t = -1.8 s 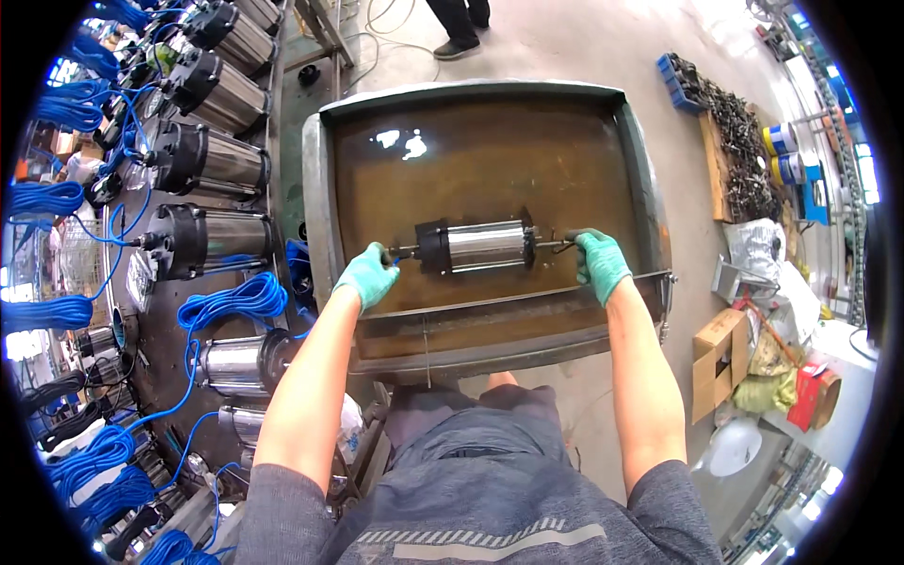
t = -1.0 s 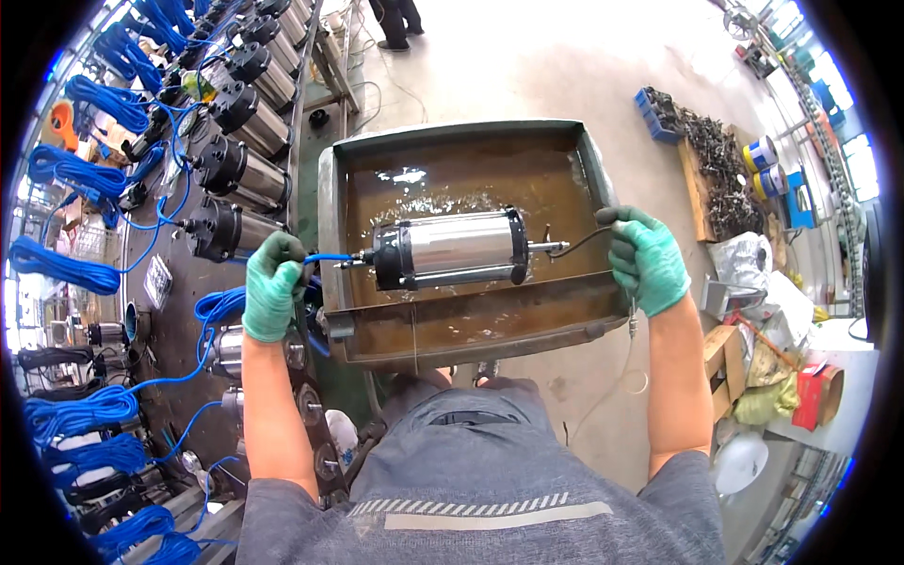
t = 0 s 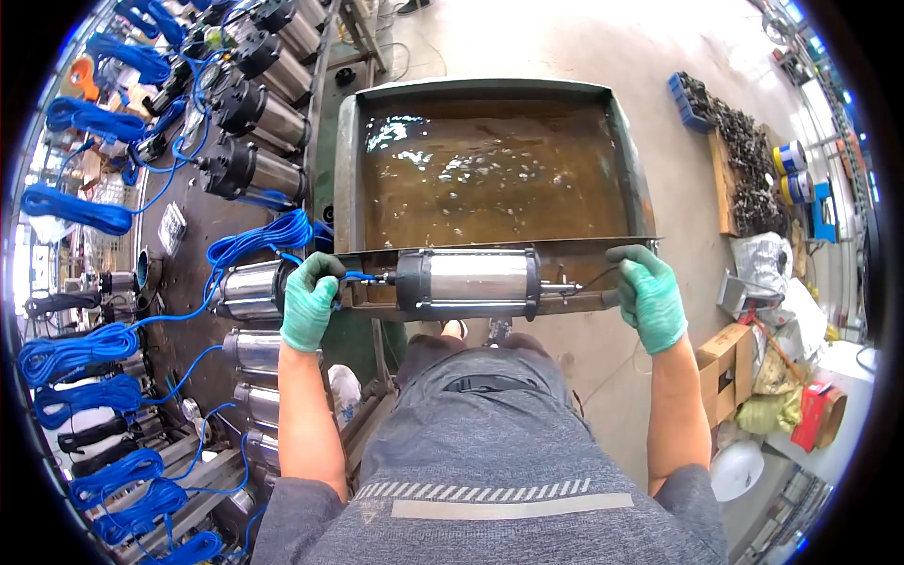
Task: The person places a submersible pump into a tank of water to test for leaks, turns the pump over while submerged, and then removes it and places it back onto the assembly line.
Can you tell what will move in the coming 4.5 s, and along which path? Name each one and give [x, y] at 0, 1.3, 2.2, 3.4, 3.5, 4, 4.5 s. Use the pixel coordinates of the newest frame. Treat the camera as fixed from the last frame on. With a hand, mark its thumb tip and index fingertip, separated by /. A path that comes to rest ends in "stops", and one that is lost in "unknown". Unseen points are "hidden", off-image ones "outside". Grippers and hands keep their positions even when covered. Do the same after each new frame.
left hand: [341, 273]/[340, 271] [384, 291]/[380, 271] [375, 296]/[376, 298] [381, 309]/[378, 300] [378, 324]/[377, 303] [380, 312]/[375, 289] [385, 319]/[381, 294]
right hand: [628, 264]/[611, 259] [589, 289]/[597, 273] [563, 257]/[567, 287] [566, 263]/[565, 269] [565, 252]/[569, 276] [564, 291]/[568, 283] [562, 267]/[575, 290]

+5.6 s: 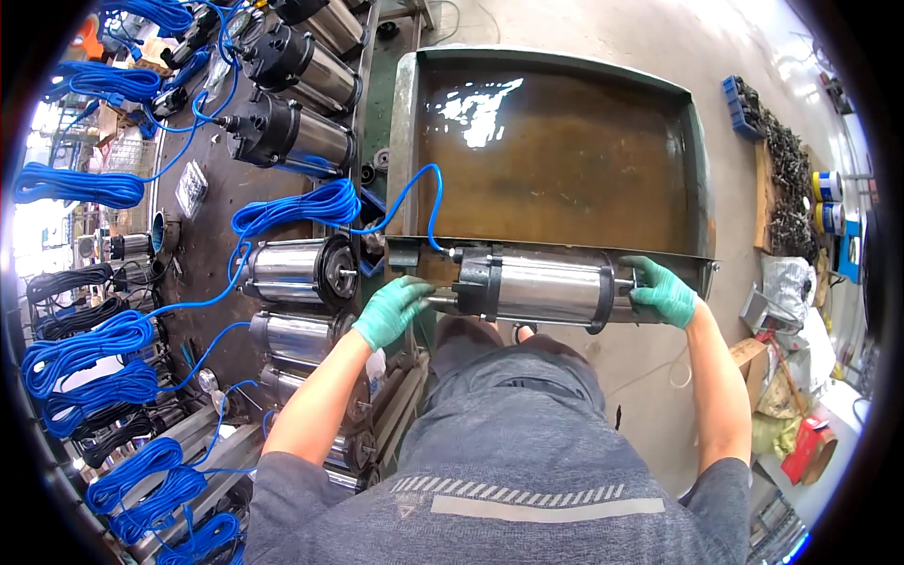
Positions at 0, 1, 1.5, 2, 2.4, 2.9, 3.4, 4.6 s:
steel submersible pump with black cap: [535, 288] [529, 289] [514, 279] [514, 279] [526, 283] [544, 291] [530, 281] [654, 76]
coiled blue power cable: [295, 209] [295, 209] [295, 209] [295, 209] [294, 211] [304, 214] [23, 245] hidden
left hand: [431, 300]/[428, 281] [384, 266]/[397, 282] [383, 288]/[393, 298] [392, 300]/[398, 301] [278, 214]/[273, 203] [308, 222]/[306, 187] [64, 211]/[38, 221] unknown
right hand: [633, 294]/[622, 265] [630, 274]/[620, 262] [698, 290]/[699, 285] [692, 305]/[700, 299] [602, 288]/[603, 275] [607, 295]/[612, 279] [591, 285]/[591, 268] [684, 158]/[682, 137]

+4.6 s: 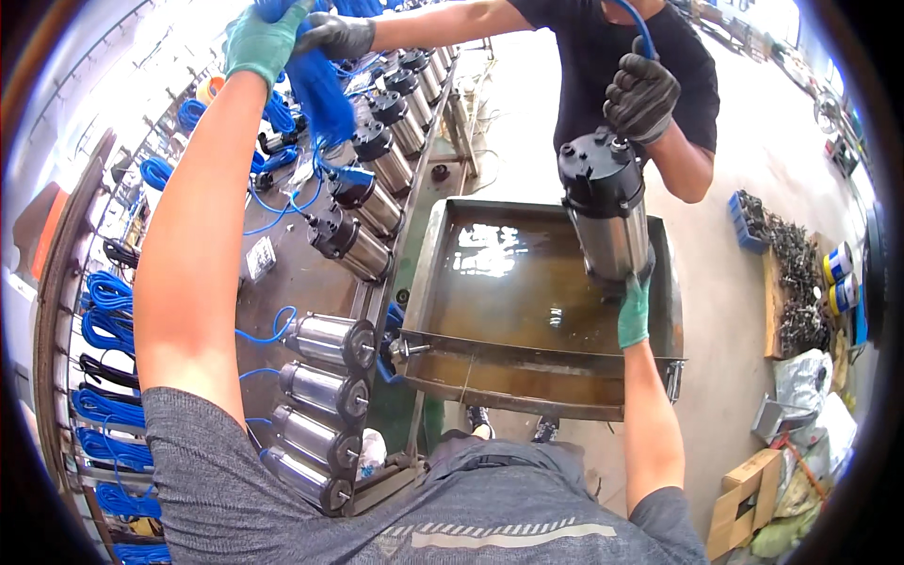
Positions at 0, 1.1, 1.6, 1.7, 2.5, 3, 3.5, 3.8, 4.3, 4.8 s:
coiled blue power cable: [191, 204] [191, 204] [191, 204] [191, 204] [191, 204] [191, 204] [191, 204] [191, 204] [191, 204] [179, 218]
rectangular metal water tank: [544, 308] [547, 306] [549, 291] [548, 287] [545, 233] [537, 210] [533, 199] [533, 195] [542, 203] [534, 197]
left hand: outside [470, 317]/[458, 327] [475, 294]/[464, 302] [472, 286]/[459, 295] [480, 220]/[467, 231] [483, 202]/[468, 212] [488, 204]/[475, 216] [484, 203]/[473, 214] [482, 183]/[468, 171] [218, 222]/[199, 236]
right hand: [634, 271]/[640, 256] [617, 332]/[623, 342] [624, 303]/[631, 318] [619, 294]/[627, 310] [613, 212]/[622, 229] [609, 194]/[617, 210] [616, 202]/[623, 218] [615, 205]/[622, 221] [618, 201]/[626, 211] [622, 242]/[625, 237]

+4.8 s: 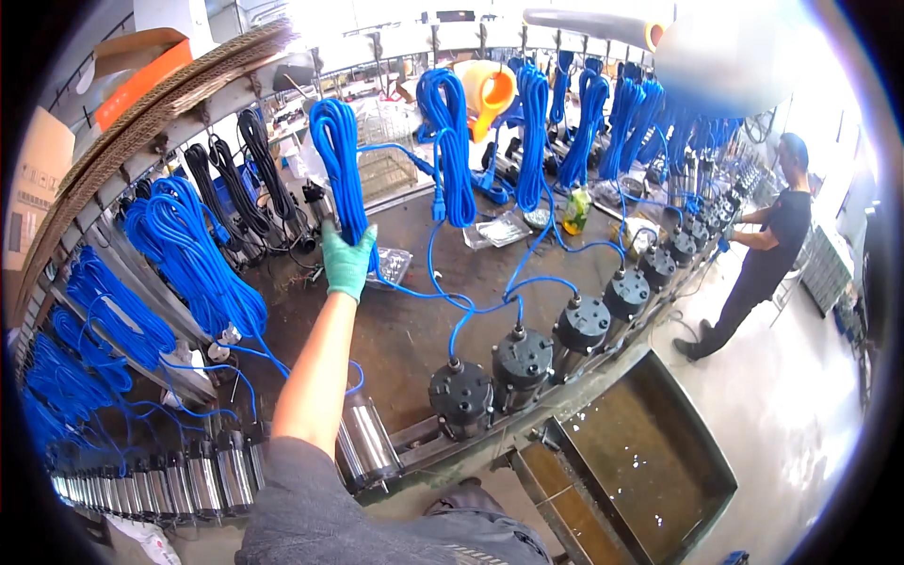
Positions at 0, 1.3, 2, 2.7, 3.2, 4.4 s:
steel submersible pump with black cap: [462, 398] [462, 398] [498, 447] [577, 515] [573, 514] [576, 496]
coiled blue power cable: [340, 177] [406, 327] [418, 352] stops
left hand: [375, 226]/[345, 215] [445, 363]/[439, 365] [499, 413]/[476, 444] [559, 442]/[550, 460] [519, 489]/[519, 487] [557, 483]/[560, 451]
right hand: outside/[640, 563] outside [588, 555]/[576, 560] [627, 542]/[608, 552] [627, 534]/[613, 547] outside

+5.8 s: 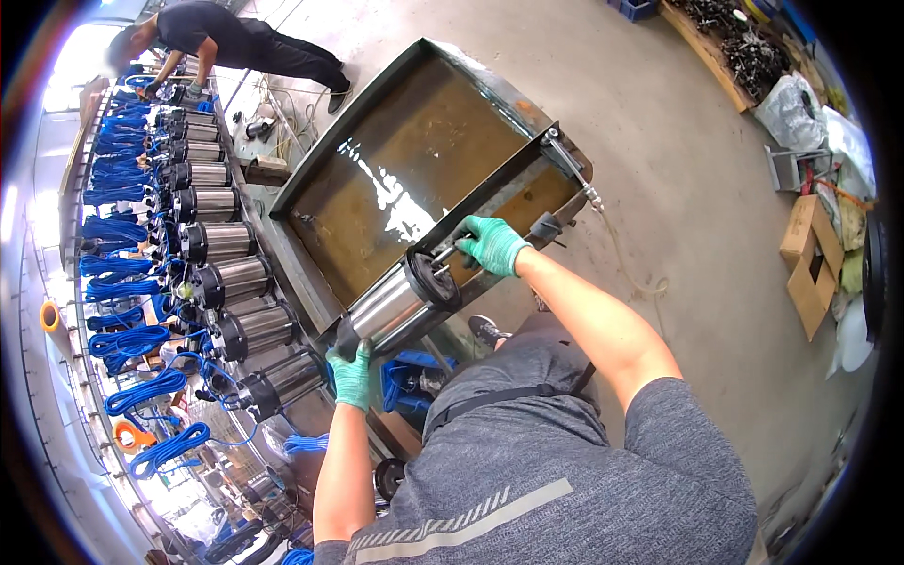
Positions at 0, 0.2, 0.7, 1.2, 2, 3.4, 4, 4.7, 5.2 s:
left hand: [366, 339]/[342, 339] [369, 340]/[344, 338] [372, 338]/[347, 336] [376, 339]/[351, 336] [382, 339]/[350, 338] [377, 332]/[345, 327] [382, 330]/[352, 328] [388, 336]/[359, 335] [389, 335]/[359, 332]
right hand: [458, 243]/[455, 238] [456, 235]/[472, 242] [460, 226]/[481, 253] [464, 232]/[480, 243] [475, 253]/[461, 243] [466, 250]/[450, 225] [469, 242]/[460, 222] [549, 181]/[555, 159] [543, 137]/[555, 129]

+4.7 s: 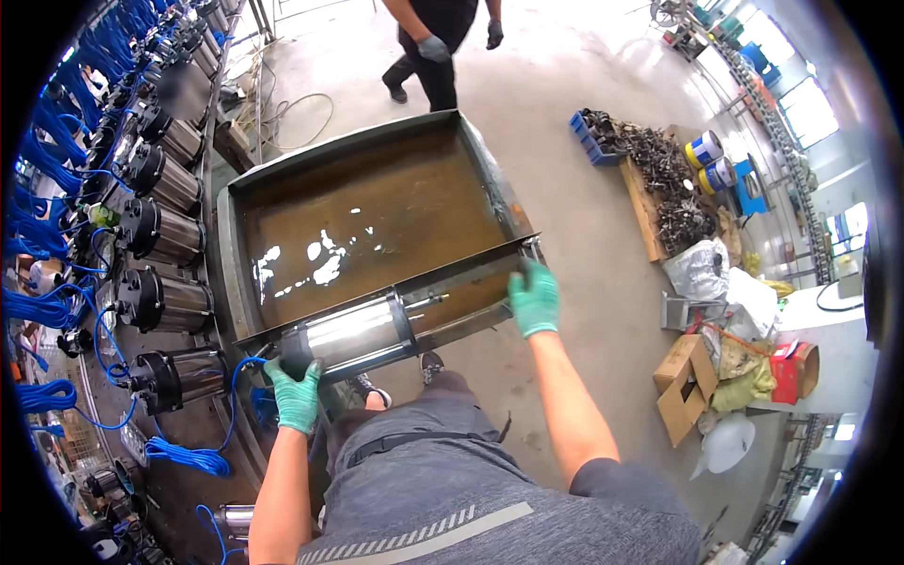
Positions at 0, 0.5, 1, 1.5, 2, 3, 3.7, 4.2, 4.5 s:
metal air nozzle with clear hose: [533, 261] [532, 264] [455, 297] [448, 298] [448, 298] [519, 233] [519, 279] stops
left hand: [318, 363]/[284, 352] [320, 363]/[285, 350] [321, 365]/[286, 353] [320, 367]/[284, 356] [319, 366]/[284, 356] [326, 360]/[291, 352] [271, 367]/[256, 352] [275, 356]/[271, 347] [253, 357]/[258, 354]
right hand: [514, 274]/[524, 259] [518, 238]/[526, 235] [458, 284]/[457, 289] [455, 284]/[454, 292] [454, 283]/[455, 290] [507, 235]/[519, 224] [383, 293]/[389, 287] stops

